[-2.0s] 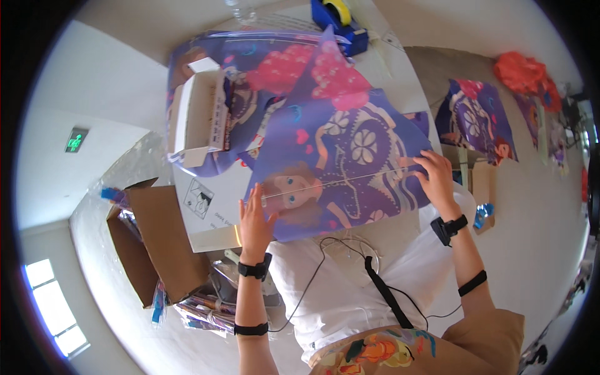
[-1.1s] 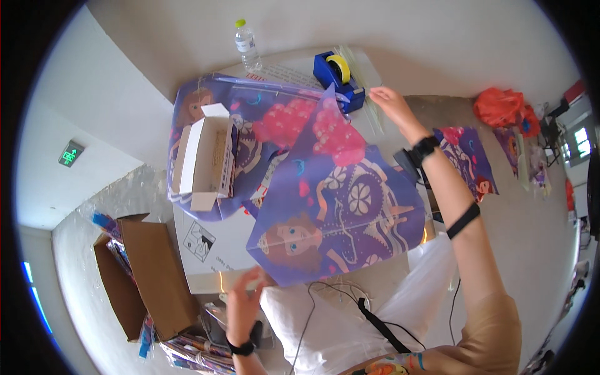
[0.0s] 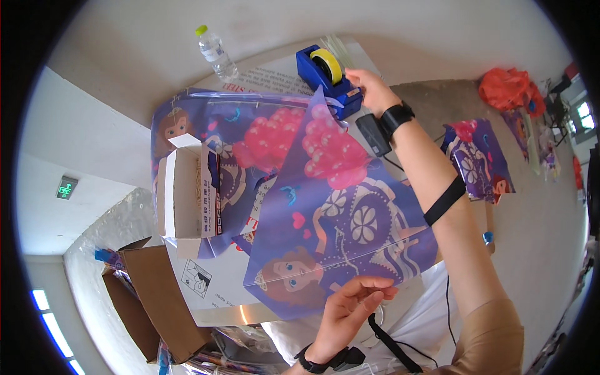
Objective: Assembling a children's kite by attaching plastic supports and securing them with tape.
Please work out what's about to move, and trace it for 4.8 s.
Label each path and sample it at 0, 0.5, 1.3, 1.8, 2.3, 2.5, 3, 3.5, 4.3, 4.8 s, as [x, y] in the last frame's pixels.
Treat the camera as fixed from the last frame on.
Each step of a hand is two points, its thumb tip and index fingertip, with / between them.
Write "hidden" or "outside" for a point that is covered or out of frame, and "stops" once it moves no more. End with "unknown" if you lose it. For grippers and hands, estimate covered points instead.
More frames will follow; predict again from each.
piece of clear tape: [345, 75] [376, 101] hidden hidden [458, 242] [469, 262] [434, 291] [428, 250] [414, 235] [409, 236]
piece of clear tape: hidden hidden hidden [338, 93] hidden hidden hidden [235, 306] [246, 285] [252, 284]
left hand: [378, 294]/[387, 279] [386, 301]/[394, 284] [355, 137]/[357, 136] [341, 91]/[341, 99] [358, 80]/[354, 75] [202, 250]/[216, 192] [213, 360]/[214, 357] [229, 311]/[227, 300] [242, 289]/[243, 288] [243, 285]/[244, 284]
right hand: [345, 68]/[343, 73] [376, 108]/[377, 118] [454, 246]/[447, 249] [444, 247]/[441, 252] [462, 259]/[462, 256] [475, 270]/[474, 266] [440, 303]/[439, 299] [430, 262]/[431, 256] [415, 235]/[416, 235] [414, 234]/[415, 234]

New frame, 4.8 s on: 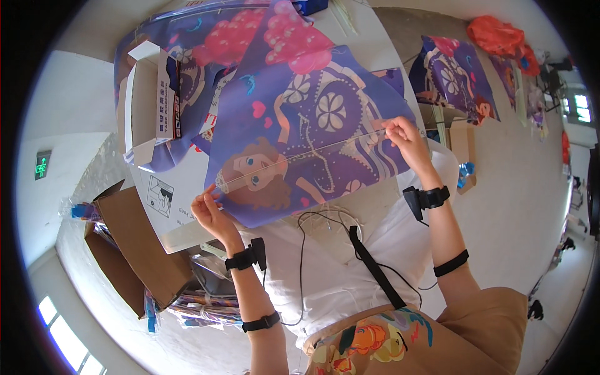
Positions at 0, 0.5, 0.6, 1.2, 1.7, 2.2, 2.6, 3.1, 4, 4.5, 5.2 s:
left hand: [204, 193]/[206, 194] [208, 190]/[209, 191] [209, 189]/[210, 191] [209, 190]/[211, 190] [211, 186]/[212, 189] [210, 187]/[212, 189] [210, 186]/[211, 189] [209, 187]/[210, 188] [214, 184]/[213, 188] [218, 181]/[214, 188] [222, 179]/[218, 188]
right hand: [387, 130]/[389, 131] [388, 130]/[390, 135] [388, 131]/[391, 135] [385, 128]/[386, 128] [385, 127]/[389, 125] [390, 129]/[388, 127] [390, 128]/[388, 123] [390, 128]/[394, 117] stops

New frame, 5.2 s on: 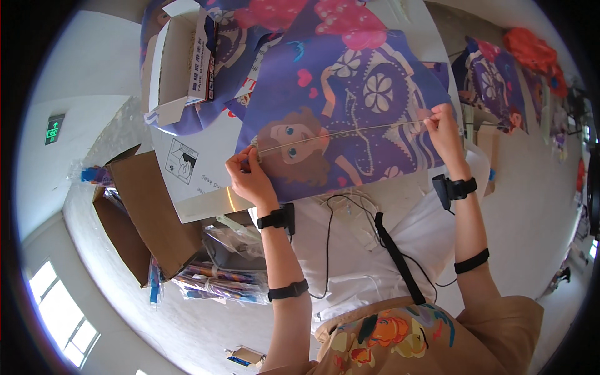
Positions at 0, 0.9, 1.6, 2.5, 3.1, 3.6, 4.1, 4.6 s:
piece of clear tape: hidden hidden hidden hidden hidden hidden outside [252, 155]
left hand: [253, 149]/[247, 158] [252, 147]/[245, 159] [250, 148]/[243, 157] [273, 150]/[251, 135] [243, 179]/[220, 169] [236, 186]/[221, 176] [241, 182]/[225, 174] [240, 177]/[238, 163]
right hand: [428, 119]/[435, 111] [433, 118]/[445, 117] [453, 118]/[448, 111] [445, 124]/[436, 111] outside outside outside [269, 143]/[268, 141]

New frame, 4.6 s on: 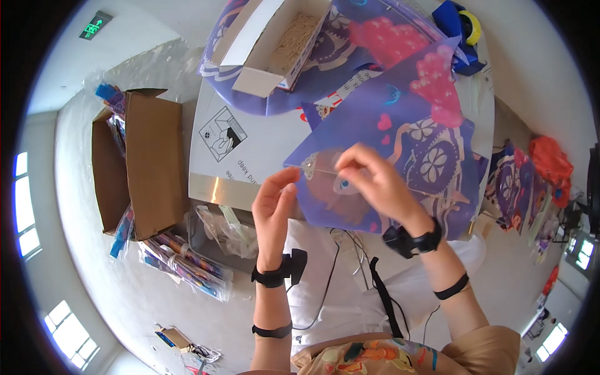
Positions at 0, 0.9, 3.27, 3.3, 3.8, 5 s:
purple princess kite sheet: [405, 155] [405, 155] [406, 154] [409, 154] [465, 249] [345, 143]
left hand: [294, 185]/[295, 170] [279, 169]/[262, 153] [290, 185]/[254, 165] [291, 190]/[252, 168] unknown
right hand: [344, 169]/[343, 167] [347, 152]/[349, 130] [300, 171]/[282, 154] [302, 176]/[284, 159] [532, 331]/[552, 327] [397, 258]/[411, 243]

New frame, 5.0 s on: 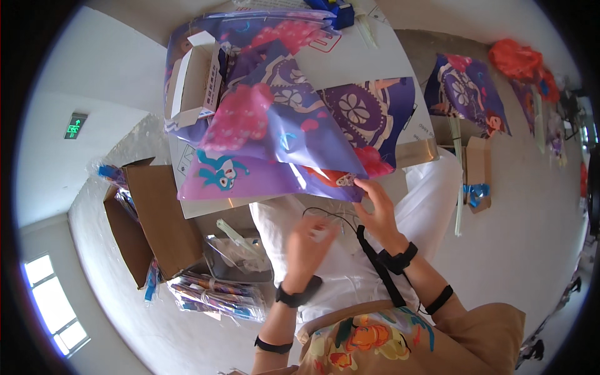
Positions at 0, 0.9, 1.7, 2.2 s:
purple princess kite sheet: [277, 131] [281, 132] [315, 108] [319, 108]
thin plastic support rod: hidden [338, 178] [327, 103] [327, 105]
left hand: [330, 225]/[323, 219] [340, 197]/[338, 197] [339, 190]/[338, 193] [341, 189]/[341, 195]
right hand: [358, 201]/[358, 179] [374, 169]/[368, 139] [428, 118]/[424, 119] [364, 207]/[360, 198]

